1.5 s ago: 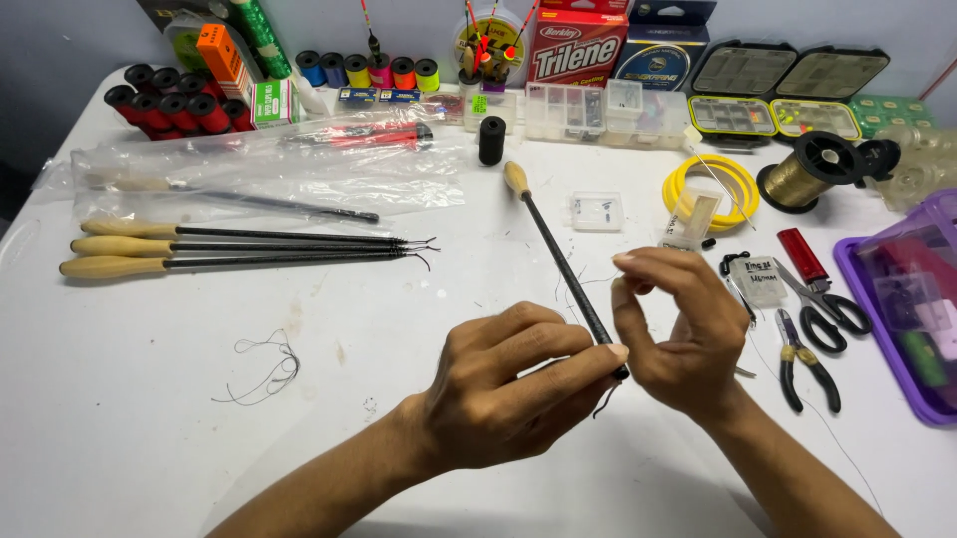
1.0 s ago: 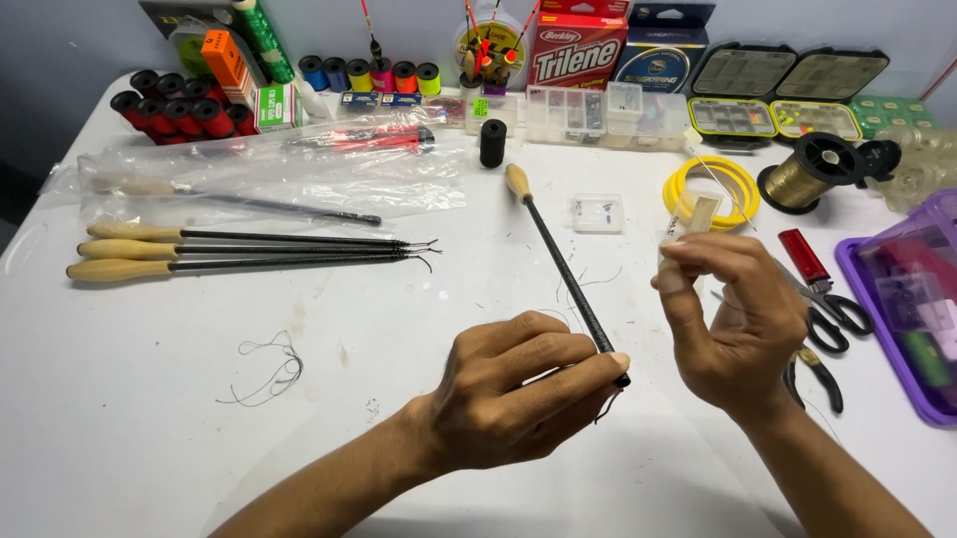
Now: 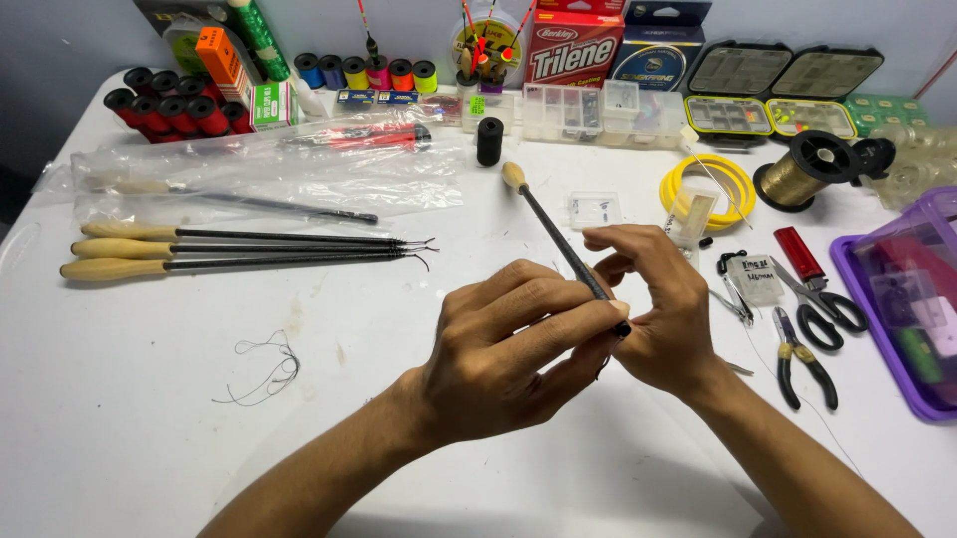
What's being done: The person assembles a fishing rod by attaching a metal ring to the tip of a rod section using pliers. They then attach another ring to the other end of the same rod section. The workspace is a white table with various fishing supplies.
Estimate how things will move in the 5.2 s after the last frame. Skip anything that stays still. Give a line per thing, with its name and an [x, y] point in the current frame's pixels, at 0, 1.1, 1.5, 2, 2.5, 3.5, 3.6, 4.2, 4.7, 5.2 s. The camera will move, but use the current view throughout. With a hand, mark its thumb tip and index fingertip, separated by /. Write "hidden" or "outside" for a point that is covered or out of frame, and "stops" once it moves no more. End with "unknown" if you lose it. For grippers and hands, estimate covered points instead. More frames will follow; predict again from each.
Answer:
black fishing rod with wooden handle: [556, 239] [546, 237] [405, 408] [451, 434] [501, 445] [509, 425] [510, 422] [509, 417] [509, 414] [496, 390]
small silver metal pliers: [733, 302] [733, 302] [733, 302] [733, 302] [733, 302] [733, 302] [733, 302] [755, 284] [649, 282] [595, 226]
left hand: [612, 318]/[616, 311] [932, 317]/[866, 353] [652, 237]/[663, 258] [519, 311]/[512, 314] [561, 349]/[553, 355] [553, 351]/[545, 360] [554, 349]/[545, 358] [558, 353]/[553, 356] [556, 352]/[553, 354] [533, 332]/[530, 338]
right hand: [596, 280]/[591, 239] [520, 274]/[498, 263] [435, 379]/[415, 404] [409, 474]/[439, 525] [589, 361]/[575, 355] [740, 310]/[746, 291] [737, 307]/[743, 286] [753, 303]/[765, 299] [652, 285]/[646, 289] [596, 233]/[615, 219]

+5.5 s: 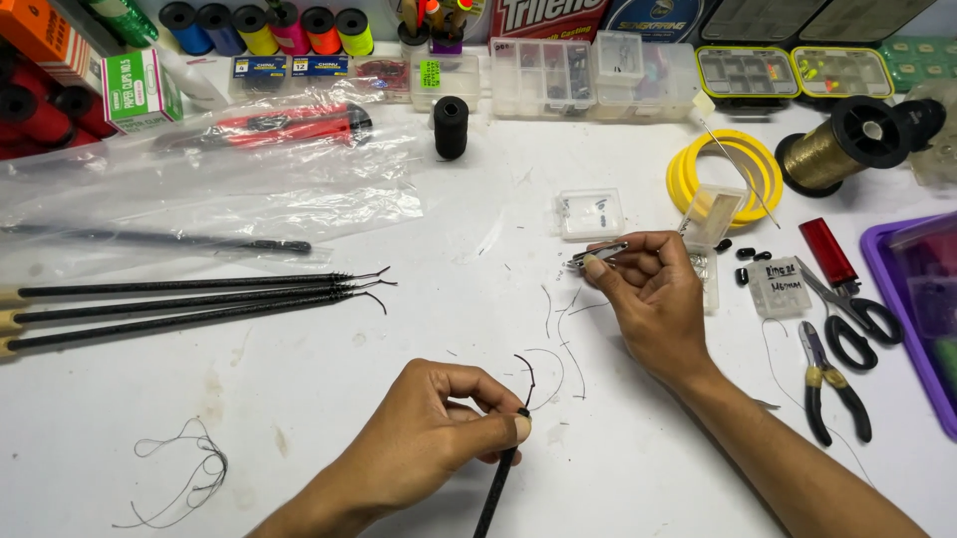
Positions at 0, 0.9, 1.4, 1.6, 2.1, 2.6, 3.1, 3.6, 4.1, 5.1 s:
small silver metal pliers: [598, 254] [588, 272] [589, 270] [589, 270] [587, 274] [598, 251] [590, 247] stops
right hand: [593, 266]/[622, 252] [584, 288]/[611, 268] [586, 283]/[614, 265] [583, 287]/[611, 267] [580, 294]/[607, 272] [593, 266]/[624, 249] [584, 259]/[613, 244] stops

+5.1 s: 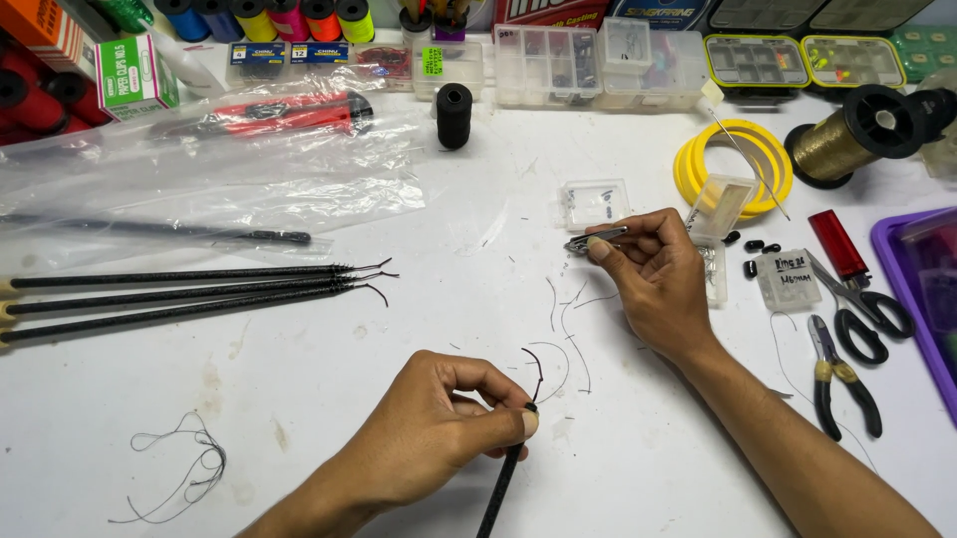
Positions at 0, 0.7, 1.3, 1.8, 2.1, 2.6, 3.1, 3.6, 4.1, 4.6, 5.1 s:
black fishing rod with wooden handle: [495, 504] [494, 503] [495, 501] [496, 501] [496, 505] outside outside stops
small silver metal pliers: [597, 238] [641, 198] [634, 197] [632, 197] [636, 195] [694, 339] [687, 522] [644, 537] [637, 535] [633, 527] [631, 526]
left hand: [533, 420]/[530, 420] [534, 421]/[529, 422] [535, 420]/[529, 421] [535, 420]/[528, 421] [535, 423]/[531, 424] [550, 453]/[543, 455] [567, 484]/[561, 480] [568, 483]/[568, 474] [567, 488]/[566, 471] [566, 482]/[568, 469] [566, 479]/[567, 469]
right hand: [594, 248]/[621, 237] [636, 204]/[670, 200] [626, 204]/[660, 202] [624, 206]/[659, 201] [631, 205]/[667, 200] [694, 371]/[765, 351] outside outside outside outside outside

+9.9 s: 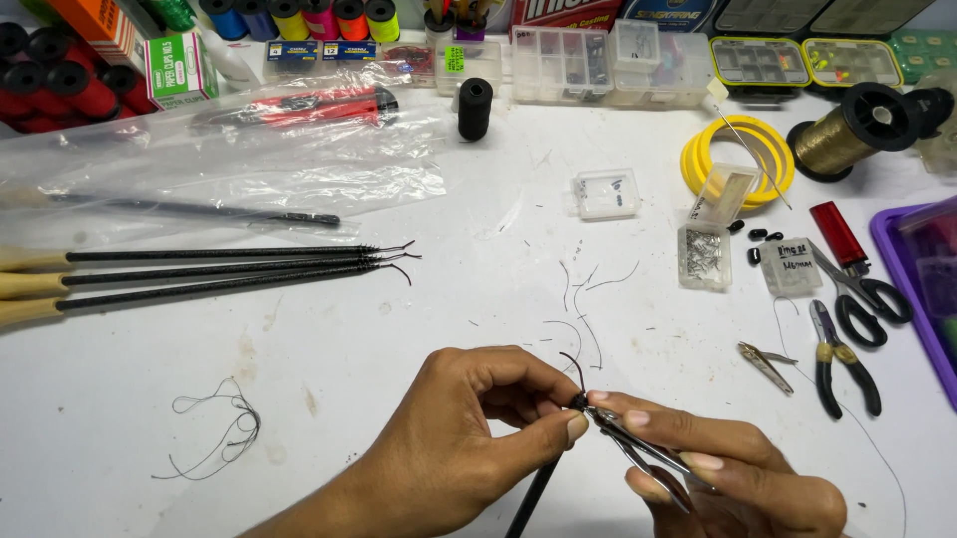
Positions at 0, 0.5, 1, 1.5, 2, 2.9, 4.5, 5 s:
black fishing rod with wooden handle: [525, 508] [525, 508] [525, 508] [526, 508] [526, 508] [525, 509] [539, 498] [546, 498]
left hand: [584, 421]/[584, 412] [584, 421]/[585, 412] [584, 421]/[585, 412] [585, 423]/[585, 414] [585, 423]/[585, 414] [579, 419]/[581, 412] [584, 389]/[597, 390] [591, 398]/[593, 396]
right hand: [652, 500]/[705, 473] [646, 501]/[705, 469] [643, 495]/[705, 464] [651, 500]/[705, 470] [648, 500]/[705, 470] [647, 511]/[725, 471] unknown

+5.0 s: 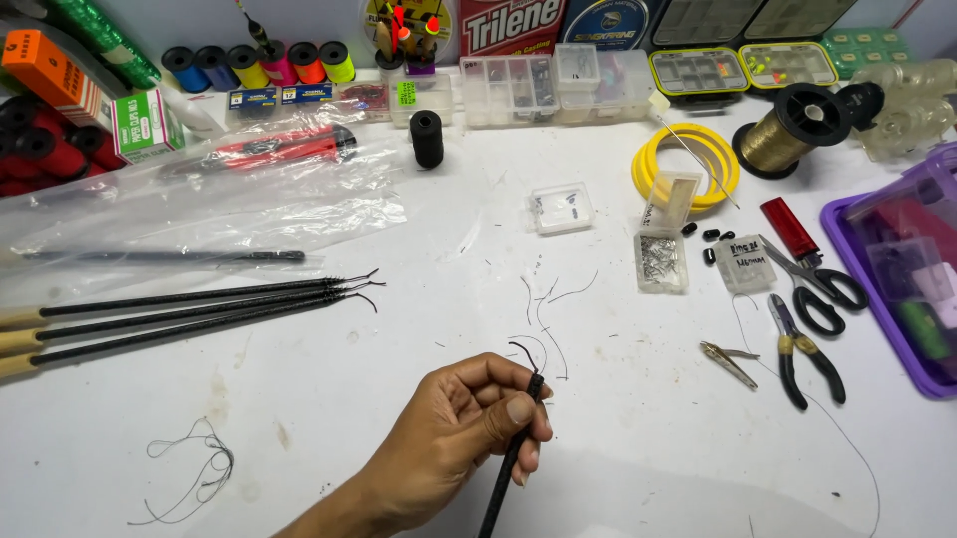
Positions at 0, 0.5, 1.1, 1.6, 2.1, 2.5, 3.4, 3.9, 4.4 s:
black fishing rod with wooden handle: [496, 502] [452, 524] [469, 414] [598, 384] [548, 310] [548, 346] [552, 342] [555, 344] [563, 309]
small silver metal pliers: hidden [557, 516] hidden hidden outside stops
left hand: [535, 401]/[542, 399] [529, 405]/[532, 403] outside outside [614, 451]/[631, 460] [611, 442]/[624, 461] [612, 429]/[628, 455] [616, 429]/[629, 456] [641, 447]/[653, 464]

